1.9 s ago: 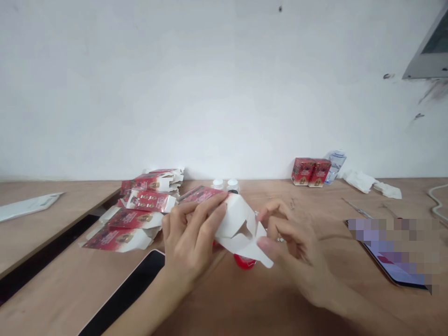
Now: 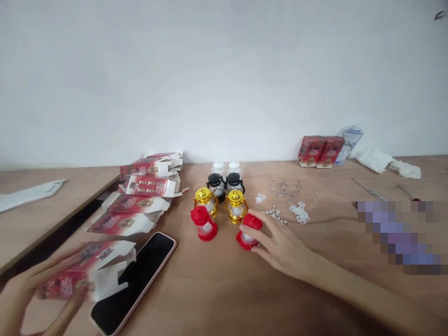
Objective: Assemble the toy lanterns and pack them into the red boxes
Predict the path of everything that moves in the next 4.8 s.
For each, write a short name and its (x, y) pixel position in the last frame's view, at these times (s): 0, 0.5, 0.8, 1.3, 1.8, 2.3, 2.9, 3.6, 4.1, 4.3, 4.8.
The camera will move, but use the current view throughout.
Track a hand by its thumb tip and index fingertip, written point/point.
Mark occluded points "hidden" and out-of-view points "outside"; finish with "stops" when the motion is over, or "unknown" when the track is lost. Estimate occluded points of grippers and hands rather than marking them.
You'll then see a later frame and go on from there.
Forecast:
red toy lantern: (249, 231) (242, 257) (243, 261) (252, 270) (259, 291) (259, 302) (252, 265) (250, 258) (237, 256) (238, 266) (236, 271)
wire lantern handle: hidden (253, 269) (260, 292) (257, 265) (262, 287) (270, 288) (274, 279) (284, 187) hidden hidden hidden
white battery cover: hidden hidden hidden hidden hidden hidden hidden hidden (241, 260) (246, 275) (246, 271)
right hand: (257, 245)/(242, 230) (257, 283)/(254, 266) (275, 295)/(270, 296) (262, 241)/(269, 253) (259, 259)/(266, 269) (269, 278)/(279, 289) (276, 265)/(283, 282) (286, 184)/(286, 187) (263, 245)/(259, 240) (257, 266)/(250, 269) (260, 282)/(253, 282)

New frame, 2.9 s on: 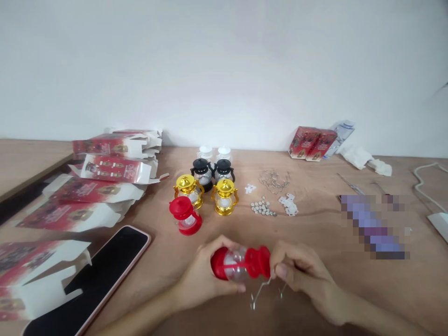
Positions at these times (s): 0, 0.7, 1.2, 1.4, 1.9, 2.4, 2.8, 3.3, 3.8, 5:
red toy lantern: (239, 263) (239, 256) (225, 256) (226, 268) (223, 274) (220, 265) (220, 258) (221, 257) (220, 256) (220, 268)
wire lantern handle: (268, 283) (275, 178) hidden hidden hidden hidden hidden hidden hidden hidden
white battery cover: hidden hidden (229, 261) (235, 278) (236, 274) (233, 264) (235, 251) (236, 251) (235, 251) (272, 215)
left hand: (247, 293)/(238, 256) (227, 272)/(216, 241) (226, 265)/(237, 243) (231, 276)/(242, 253) (237, 299)/(232, 253) (237, 284)/(228, 246) (234, 273)/(224, 237) (233, 273)/(225, 237) (234, 274)/(227, 237) (234, 293)/(227, 244)
right hand: (271, 269)/(276, 285) (277, 176)/(276, 179) (257, 245)/(253, 240) (248, 269)/(240, 273) (252, 288)/(242, 286) (247, 263)/(240, 269) (255, 206)/(251, 209) (253, 194)/(249, 192) (243, 245)/(235, 248) (276, 209)/(276, 217)

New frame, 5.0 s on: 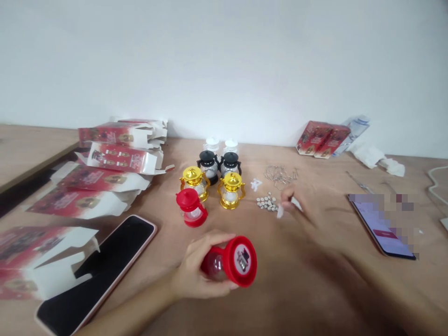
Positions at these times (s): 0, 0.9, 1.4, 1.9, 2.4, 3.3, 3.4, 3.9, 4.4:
red toy lantern: (227, 261) (229, 256) (233, 257) (232, 250) (231, 246) (234, 246) (237, 249) (231, 220) (228, 221)
button batteries: (242, 258) hidden hidden (250, 249) (247, 242) (270, 233) (272, 232) (284, 227) (278, 200)
left hand: (240, 286)/(234, 238) (241, 280)/(236, 233) (241, 281)/(239, 236) (241, 269)/(238, 236) (239, 262)/(234, 234) (236, 251)/(228, 238) (237, 255)/(232, 240) (238, 221)/(243, 227) (275, 277)/(284, 254)
right hand: (286, 205)/(285, 212) (256, 278)/(245, 256) (256, 268)/(254, 267) (252, 256)/(254, 255) (261, 235)/(256, 230) (247, 227)/(243, 238) (245, 230)/(244, 239) (268, 216)/(268, 215) (279, 189)/(273, 198)

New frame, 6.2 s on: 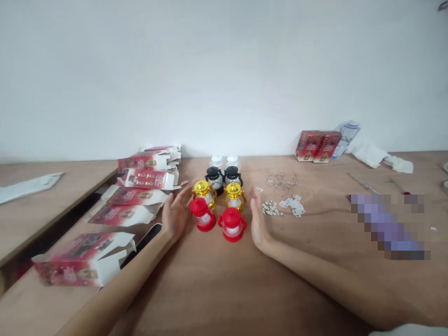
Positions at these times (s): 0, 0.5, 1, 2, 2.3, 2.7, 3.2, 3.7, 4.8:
red toy lantern: (232, 224) (226, 220) (227, 219) (237, 209) stops
red toy lantern: (202, 214) (204, 214) (210, 208) stops
gold toy lantern: (234, 196) (232, 195) (234, 194) (233, 187) stops
red Christmas box: (307, 146) (307, 146) (307, 146) (307, 146) (307, 146) (306, 146) (305, 168) (260, 245) (251, 242)
left hand: (173, 190)/(192, 187) (189, 190)/(202, 185) (193, 210)/(193, 207) (242, 264)/(252, 249) (241, 251)/(246, 238) (241, 252)/(247, 246) (244, 258)/(250, 242) (250, 268)/(246, 238) (236, 248)/(233, 225)
right hand: (251, 200)/(253, 187) (247, 196)/(245, 187) (250, 193)/(245, 184) (277, 221)/(280, 203) (296, 173)/(296, 158) (310, 153)/(314, 132) (313, 171)/(323, 149) (291, 238)/(280, 217) (294, 229)/(290, 235)

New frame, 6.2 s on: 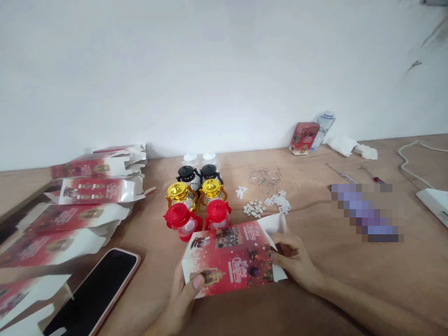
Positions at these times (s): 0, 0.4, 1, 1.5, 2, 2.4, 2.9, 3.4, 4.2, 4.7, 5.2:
red Christmas box: (231, 259) (233, 263) hidden hidden (196, 166) (218, 180) (217, 182) (224, 198) (207, 184) (203, 230) (165, 179)
bronze toy lantern: hidden hidden (278, 196) (267, 241) (270, 245) stops
left hand: (194, 275)/(200, 249) (211, 292)/(205, 241) unknown
right hand: (267, 257)/(265, 259) (263, 261)/(271, 265) (327, 174)/(324, 182) (282, 218)/(280, 233) (269, 169)/(255, 165) (296, 139)/(287, 192) (265, 189)/(246, 151) (277, 191)/(232, 181) (270, 244)/(255, 124) unknown

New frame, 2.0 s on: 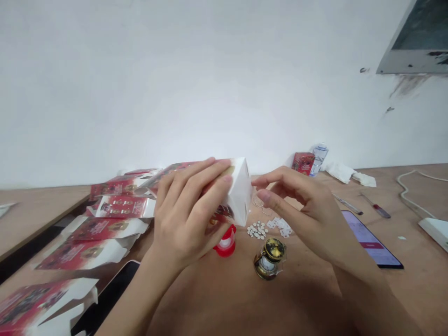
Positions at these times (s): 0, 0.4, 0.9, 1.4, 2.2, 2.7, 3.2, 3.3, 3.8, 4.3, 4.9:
red Christmas box: (214, 189) (227, 200) (226, 202) (232, 215) (217, 203) (213, 242) (184, 198) (149, 194) (57, 269) (52, 277) (52, 277)
bronze toy lantern: (270, 259) (270, 259) (270, 259) (270, 259) (270, 259) (270, 259) (270, 259) (270, 259) (270, 259) (270, 259) (242, 258)
left hand: (232, 208)/(241, 180) (239, 210)/(241, 176) (236, 208)/(250, 188) (235, 216)/(243, 198) (232, 223)/(211, 163) (197, 245)/(236, 201) (188, 189)/(170, 179) (155, 193)/(140, 190) (74, 261)/(92, 245) (158, 291)/(169, 274) (246, 289)/(235, 266)
right hand: (260, 194)/(252, 191) (273, 178)/(272, 209) (261, 207)/(247, 182) (265, 207)/(239, 200) (261, 240)/(251, 169) (249, 267)/(231, 182) (274, 178)/(290, 142) (283, 168)/(300, 139) (269, 186)/(270, 175) (280, 272)/(257, 249) (263, 256)/(267, 254)

